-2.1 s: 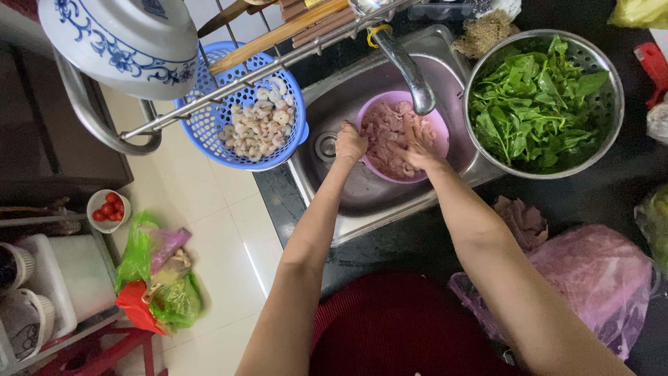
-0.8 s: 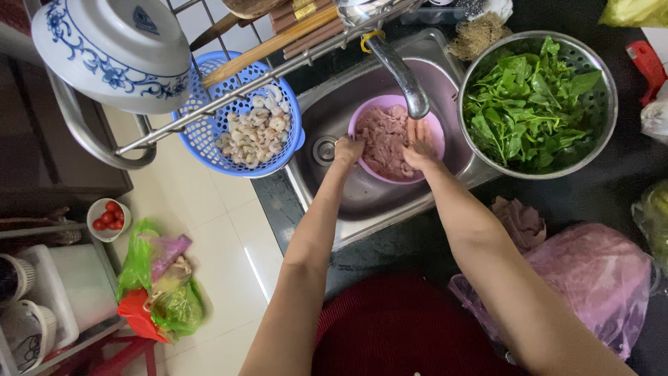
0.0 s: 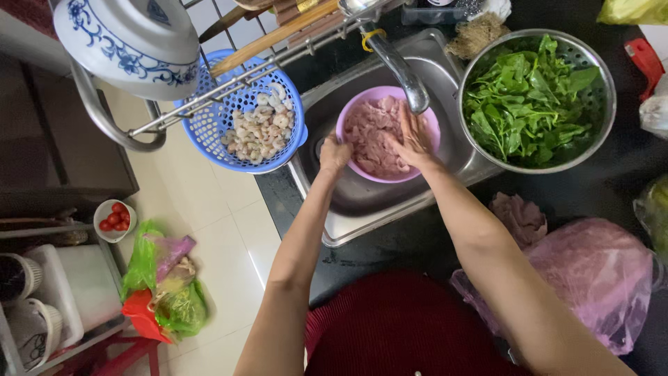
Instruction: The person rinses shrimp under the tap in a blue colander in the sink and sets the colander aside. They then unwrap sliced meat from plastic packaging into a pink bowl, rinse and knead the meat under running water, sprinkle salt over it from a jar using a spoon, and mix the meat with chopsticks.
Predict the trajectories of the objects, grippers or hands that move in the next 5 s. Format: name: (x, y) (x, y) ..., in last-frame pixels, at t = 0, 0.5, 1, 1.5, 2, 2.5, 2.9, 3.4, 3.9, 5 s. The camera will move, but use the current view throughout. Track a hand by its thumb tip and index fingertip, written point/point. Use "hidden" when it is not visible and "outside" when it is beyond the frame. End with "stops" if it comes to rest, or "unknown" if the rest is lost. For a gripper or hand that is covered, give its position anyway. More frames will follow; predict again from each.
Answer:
pink plastic bowl: (387, 135) (375, 132) (371, 130) (373, 125) (372, 121) (380, 123) (387, 123) (389, 125) stops
sliced raw meat: (378, 137) (365, 133) (366, 131) (365, 124) (365, 118) (372, 120) (380, 117) (383, 117) (389, 116) (397, 114)
left hand: (352, 141)/(344, 130) (339, 131)/(329, 116) (336, 140)/(330, 124) (337, 127)/(326, 111) (340, 121)/(331, 93) (347, 120)/(339, 91) (361, 123)/(352, 88) (368, 121)/(357, 88) (379, 121)/(364, 86) (386, 117)/(376, 82)
right hand: (384, 137)/(403, 100) (369, 135)/(387, 99) (392, 124)/(408, 101) (373, 121)/(403, 92) (363, 129)/(397, 95) (367, 126)/(402, 95) (371, 121)/(405, 93) (370, 124)/(403, 97) (372, 127)/(405, 97) (373, 122)/(409, 96)

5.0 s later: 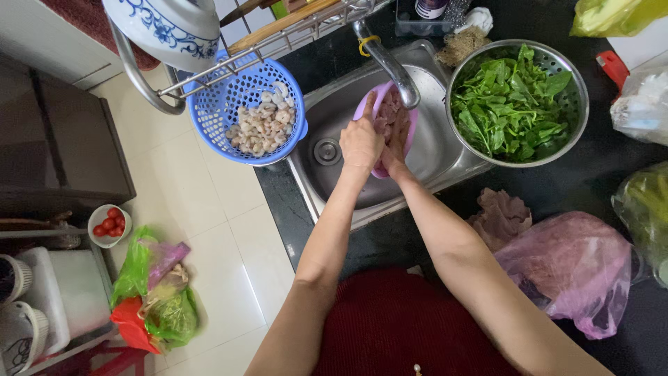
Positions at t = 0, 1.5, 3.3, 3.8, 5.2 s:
pink plastic bowl: (387, 127) (381, 152) stops
sliced raw meat: (391, 121) (382, 152) stops
left hand: (381, 123)/(371, 90) (350, 170)/(344, 159) outside (382, 102)/(379, 87) (358, 171)/(354, 151)
right hand: (368, 128)/(403, 106) (386, 164)/(378, 158) (379, 102)/(382, 111) (391, 111)/(388, 109) unknown

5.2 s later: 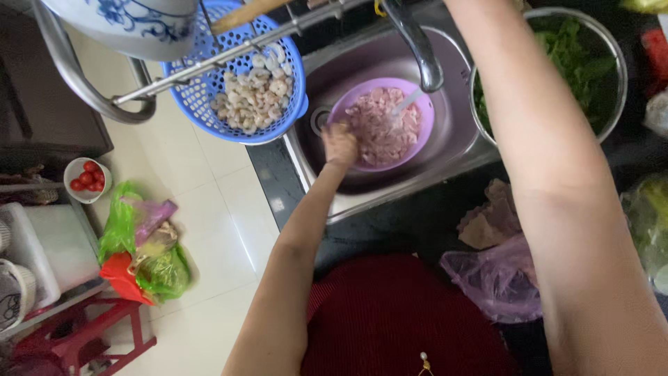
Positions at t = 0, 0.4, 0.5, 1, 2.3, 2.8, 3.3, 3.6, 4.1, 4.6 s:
sliced raw meat: (382, 125) (382, 125) (382, 125) (384, 112) (374, 131) stops
mauve dish cloth: (491, 215) (491, 215) (491, 215) (491, 215) (476, 210) (457, 208) (430, 221) (468, 215) (452, 234) (452, 234)
brown wooden cabinet door: hidden hidden hidden hidden hidden hidden hidden (292, 165) (302, 175) (295, 173)
left hand: (356, 138)/(353, 117) (356, 131)/(344, 119) (355, 129)/(336, 118) (393, 133)/(390, 124) unknown

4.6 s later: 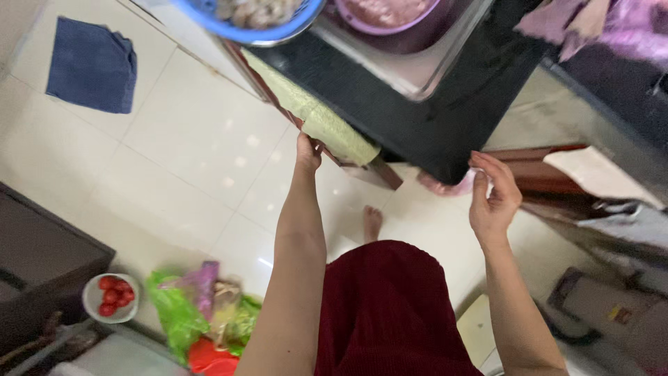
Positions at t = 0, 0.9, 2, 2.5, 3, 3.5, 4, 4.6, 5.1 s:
brown wooden cabinet door: (313, 136) (187, 139) (198, 146) (229, 150) (278, 122) (326, 125) hidden hidden hidden
clear salt jar: hidden (392, 99) (403, 114) (350, 178) (428, 168) (431, 124) (435, 103) (434, 67) (441, 99)
green jar lid: hidden hidden hidden (364, 173) (466, 161) (504, 94) (551, 38) outside outside
left hand: (308, 115)/(316, 115) (90, 153)/(65, 133) (143, 179)/(128, 164) (233, 153)/(199, 140) (312, 130)/(268, 118) (391, 159)/(359, 91) (390, 117)/(389, 73) (418, 82)/(379, 45) (391, 61)/(433, 53)
right hand: (478, 172)/(474, 161) (398, 85)/(422, 82) (387, 110)/(425, 93) (359, 191)/(368, 145) (436, 182)/(454, 117) (460, 131)/(474, 41) (486, 106)/(482, 19) (493, 45)/outside (661, 14)/outside

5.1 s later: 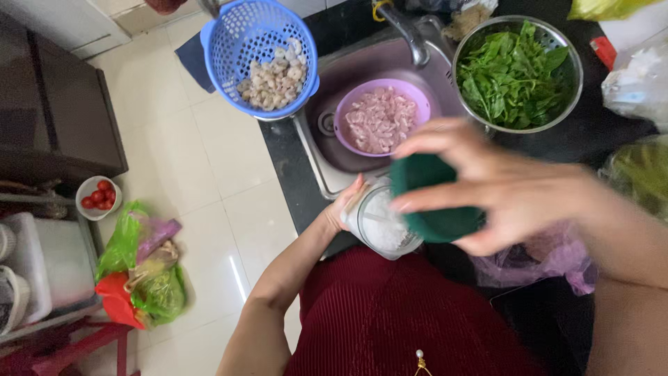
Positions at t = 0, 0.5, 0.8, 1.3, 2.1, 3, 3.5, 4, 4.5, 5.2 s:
clear salt jar: (382, 216) (371, 163) (367, 159) (354, 156) (356, 144) (339, 160) (357, 146) (337, 150) (349, 151) (337, 154)
green jar lid: (436, 197) (482, 176) (482, 169) (482, 145) stops
small white plastic spoon: (382, 219) (382, 219) (382, 219) (384, 177) (387, 129) (402, 117) (390, 137) (398, 94) (388, 138) (410, 100)
left hand: (360, 170)/(397, 184) (323, 142)/(364, 137) (325, 142)/(363, 133) (317, 141)/(349, 119) (319, 141)/(324, 116) (303, 158)/(310, 139) (323, 142)/(325, 114) (297, 153)/(309, 134) (311, 151)/(317, 130) (299, 156)/(313, 137)
right hand: (455, 239)/(410, 214) (476, 206)/(466, 159) (391, 177)/(382, 157) (366, 159)/(366, 153) (400, 126)/(394, 124) (426, 117)/(419, 112) (402, 134)/(396, 131) (429, 95)/(425, 90) (401, 137)/(393, 132) (439, 98)/(431, 94)

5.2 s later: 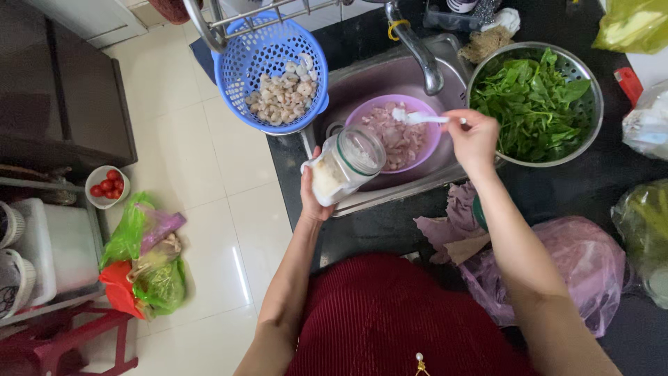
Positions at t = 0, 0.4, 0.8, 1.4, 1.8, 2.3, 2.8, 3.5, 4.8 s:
brown wooden cabinet door: hidden hidden hidden hidden hidden (285, 203) (285, 203) (285, 203) (314, 181)
clear salt jar: (343, 165) (366, 169) (377, 194) (377, 216) (364, 226) (323, 273) (308, 290) (325, 292) (304, 330)
green jar lid: (479, 210) (479, 210) (487, 206) (492, 204) (360, 352) outside outside outside (286, 335)
small white plastic spoon: (422, 118) (385, 159) (386, 208) (386, 208) hidden hidden hidden hidden hidden
left hand: (305, 165)/(320, 146) (325, 162)/(354, 152) (337, 172)/(387, 174) (338, 196)/(385, 195) (340, 195)/(381, 199) (304, 241)/(343, 240) (281, 267)/(322, 264) (309, 258)/(345, 243) (327, 165)/(335, 173)
right hand: (452, 117)/(443, 113) (401, 167)/(400, 162) (455, 197)/(451, 185) (470, 206)/(486, 161) (393, 279)/(349, 233) (357, 338)/(297, 311) (342, 373)/(267, 348) (332, 334)/(323, 285) (289, 347)/(324, 331)

